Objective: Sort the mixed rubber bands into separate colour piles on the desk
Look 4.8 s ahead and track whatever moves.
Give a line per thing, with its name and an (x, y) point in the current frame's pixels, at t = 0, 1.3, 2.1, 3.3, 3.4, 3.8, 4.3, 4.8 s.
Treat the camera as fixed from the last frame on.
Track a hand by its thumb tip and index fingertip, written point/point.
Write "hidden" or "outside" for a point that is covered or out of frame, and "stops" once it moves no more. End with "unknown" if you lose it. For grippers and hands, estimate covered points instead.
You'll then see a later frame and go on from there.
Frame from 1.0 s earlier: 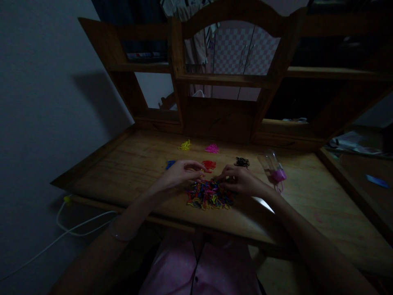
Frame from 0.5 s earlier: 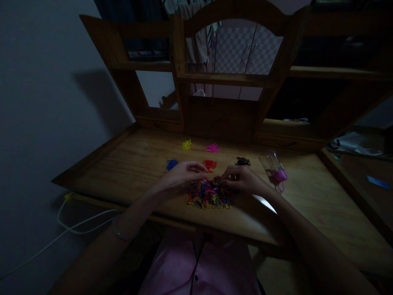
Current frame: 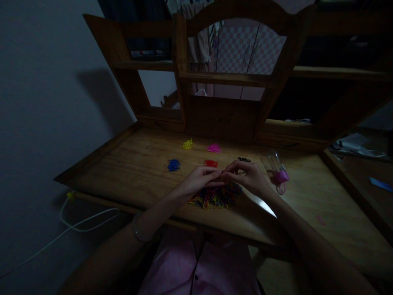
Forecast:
yellow rubber band: hidden hidden (220, 172) (188, 139) hidden hidden hidden hidden
left hand: (223, 173)/(227, 175) (212, 174)/(212, 171) (221, 178)/(224, 171) (185, 139)/(190, 136) (186, 142)/(191, 139) (186, 204)/(192, 201) (190, 200)/(191, 203) (188, 196)/(190, 196)
right hand: (225, 175)/(226, 174) (223, 185)/(219, 184) (225, 173)/(223, 172) (234, 167)/(227, 164) (234, 167)/(227, 165) (232, 170)/(225, 168) (213, 198)/(206, 192) (207, 209)/(203, 207)

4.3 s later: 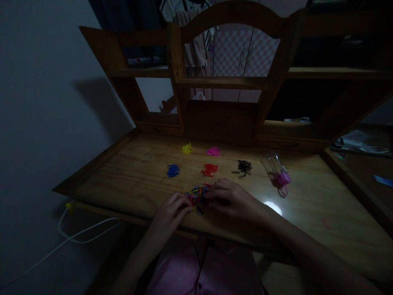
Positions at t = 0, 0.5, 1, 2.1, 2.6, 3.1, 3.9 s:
left hand: (190, 206)/(191, 210) (188, 202)/(190, 203) (207, 204)/(210, 201) (180, 145)/(181, 143) (177, 189)/(179, 188) (179, 193)/(182, 195) (191, 192)/(193, 190)
right hand: (214, 204)/(206, 198) (208, 215)/(204, 214) (211, 204)/(213, 203) (228, 191)/(223, 185) (214, 211)/(206, 200) (212, 206)/(210, 203) (220, 181)/(220, 184)

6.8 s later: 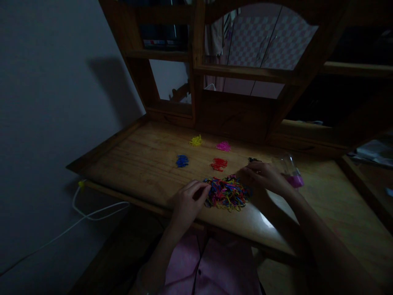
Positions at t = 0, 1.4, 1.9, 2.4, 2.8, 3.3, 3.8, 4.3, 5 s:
black rubber band: hidden hidden (230, 186) (240, 173) hidden hidden hidden hidden hidden
left hand: (208, 188)/(211, 189) (208, 188)/(210, 190) (228, 190)/(231, 186) (219, 188)/(222, 186) stops
right hand: (246, 169)/(244, 173) (240, 181)/(237, 180) (233, 189)/(233, 187) (245, 174)/(240, 173) (241, 179)/(233, 179) (257, 166)/(255, 165) (262, 163)/(260, 164) (250, 168)/(245, 165) (236, 183)/(233, 183)

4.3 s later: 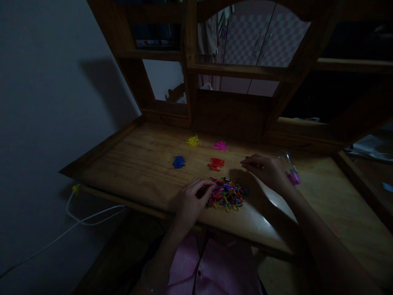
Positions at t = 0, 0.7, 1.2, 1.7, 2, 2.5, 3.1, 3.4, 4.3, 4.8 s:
black rubber band: hidden hidden hidden hidden hidden hidden hidden hidden (227, 174) (218, 185)
left hand: (213, 187)/(215, 187) (213, 187)/(216, 186) (218, 190)/(220, 187) (217, 190)/(221, 189) (217, 190)/(222, 188) (219, 193)/(223, 191) (218, 192)/(224, 191) (219, 192)/(224, 191) (219, 192)/(224, 191) (216, 188)/(220, 180)
right hand: (247, 166)/(242, 164) (233, 182)/(230, 182) (236, 177)/(234, 177) (246, 163)/(243, 160) (227, 179)/(217, 176) (229, 182)/(223, 180) (231, 180)/(228, 180) (228, 182)/(219, 179) (230, 179)/(229, 177) (222, 189)/(221, 188)

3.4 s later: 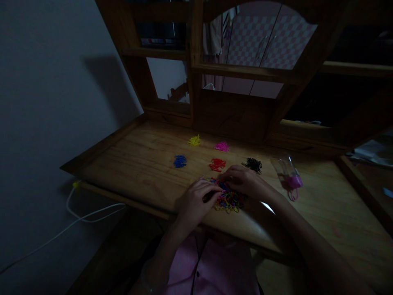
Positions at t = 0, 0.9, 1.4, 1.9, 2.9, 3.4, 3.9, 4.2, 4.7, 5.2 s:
black rubber band: hidden (228, 175) (219, 186) (257, 168) hidden hidden hidden hidden hidden hidden
black rubber band: hidden hidden hidden hidden (233, 175) (255, 165) hidden hidden hidden hidden
left hand: (220, 193)/(225, 192) (221, 193)/(226, 192) (218, 188)/(222, 181) (214, 187)/(218, 185) (215, 188)/(217, 187) (213, 186)/(216, 185) (193, 181)/(196, 176) (189, 184)/(192, 181) (203, 195)/(204, 193) (204, 184)/(206, 182)
right hand: (230, 183)/(221, 180) (232, 180)/(231, 178) (224, 190)/(223, 190) (259, 168)/(259, 168) (237, 175)/(233, 176) (260, 164)/(257, 164) (258, 162)/(255, 161) (259, 162)/(255, 161) (258, 163)/(254, 163) (241, 174)/(236, 167)

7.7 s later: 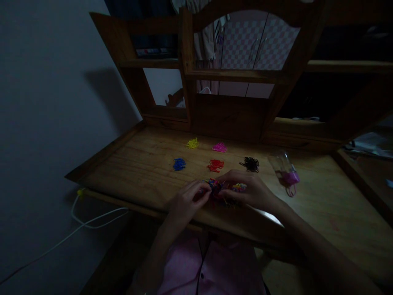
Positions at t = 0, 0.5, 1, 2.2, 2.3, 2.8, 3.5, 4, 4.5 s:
black rubber band: hidden (222, 177) (256, 161) hidden hidden hidden hidden hidden hidden
yellow rubber band: hidden hidden hidden hidden hidden (207, 164) (198, 142) (226, 166) (196, 141)
left hand: (208, 192)/(211, 192) (214, 184)/(213, 183) (213, 208)/(213, 201) (225, 214)/(231, 214) (223, 212)/(232, 213) (205, 167)/(207, 165) (201, 147)/(199, 144) (226, 170)/(226, 165) (195, 144)/(196, 143)
right hand: (226, 190)/(219, 181) (233, 176)/(228, 176) (259, 160)/(256, 160) (256, 157)/(255, 160) (256, 157)/(255, 160) (256, 157)/(256, 161) (245, 162)/(241, 162) (232, 167)/(230, 169) (234, 164)/(233, 166)

